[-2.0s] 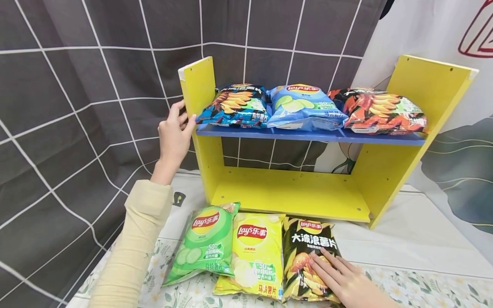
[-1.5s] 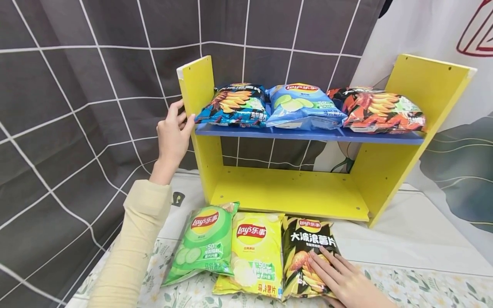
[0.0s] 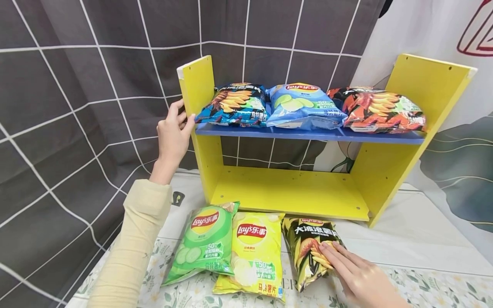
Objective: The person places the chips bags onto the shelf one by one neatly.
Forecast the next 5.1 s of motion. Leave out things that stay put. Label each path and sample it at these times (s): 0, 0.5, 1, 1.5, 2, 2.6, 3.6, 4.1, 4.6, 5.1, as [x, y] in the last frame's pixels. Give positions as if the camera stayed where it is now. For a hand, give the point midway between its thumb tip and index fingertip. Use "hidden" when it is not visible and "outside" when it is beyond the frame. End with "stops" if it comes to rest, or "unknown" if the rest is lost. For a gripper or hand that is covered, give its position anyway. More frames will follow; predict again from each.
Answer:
black Lay's chips bag: [312, 249] [316, 252] [314, 234] [291, 204] [265, 190] [251, 183] [247, 182] [243, 182] [239, 182] [237, 182]
right hand: [332, 264] [340, 266] [342, 243] [312, 207] [281, 188] [264, 176] [253, 186] [252, 191] [248, 194] [246, 194]

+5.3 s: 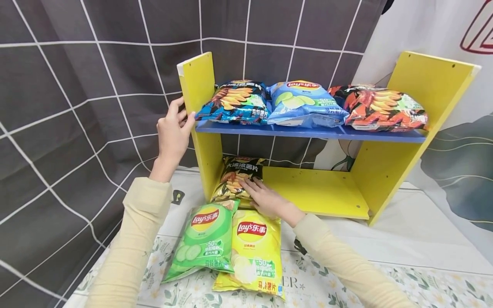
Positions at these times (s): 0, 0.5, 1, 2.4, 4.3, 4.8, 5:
yellow Lay's chips bag: [253, 252] [253, 252] [253, 252] [255, 252] [264, 248] [266, 251] [270, 248]
right hand: [247, 192] [252, 197] [253, 218] [258, 274] [279, 256] [289, 255] [295, 253]

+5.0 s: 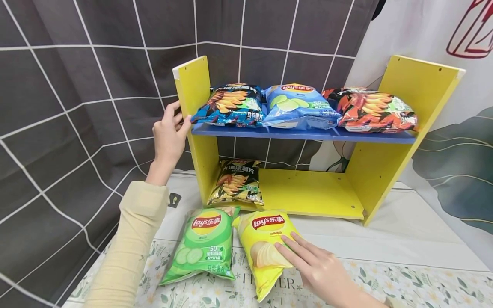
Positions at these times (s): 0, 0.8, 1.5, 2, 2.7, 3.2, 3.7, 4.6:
yellow Lay's chips bag: [267, 250] [285, 216] [291, 202] [287, 202] [285, 195] [284, 188] [281, 186] [280, 186]
right hand: [292, 254] [314, 223] [314, 205] [304, 209] [298, 207] [293, 201] [287, 201] [280, 203]

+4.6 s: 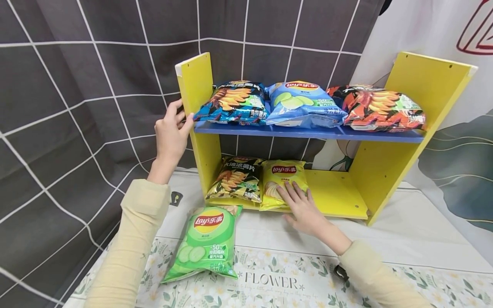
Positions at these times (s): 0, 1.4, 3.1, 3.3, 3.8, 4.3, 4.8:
green Lay's chips bag: [206, 244] [204, 243] [207, 246] [208, 246] [211, 248] [225, 244] [243, 241]
right hand: [283, 202] [214, 265] [217, 257] [217, 254] [227, 248] [242, 244] [264, 239]

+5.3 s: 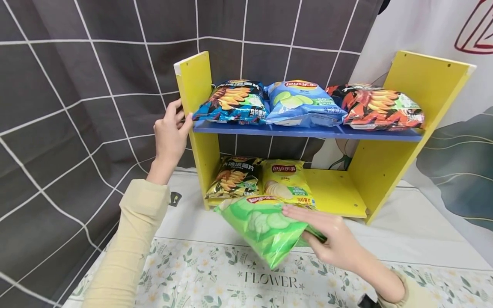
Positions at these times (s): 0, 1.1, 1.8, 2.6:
green Lay's chips bag: [266, 226] [326, 182] [330, 184] hidden
right hand: [295, 223] [347, 192] [346, 191] unknown

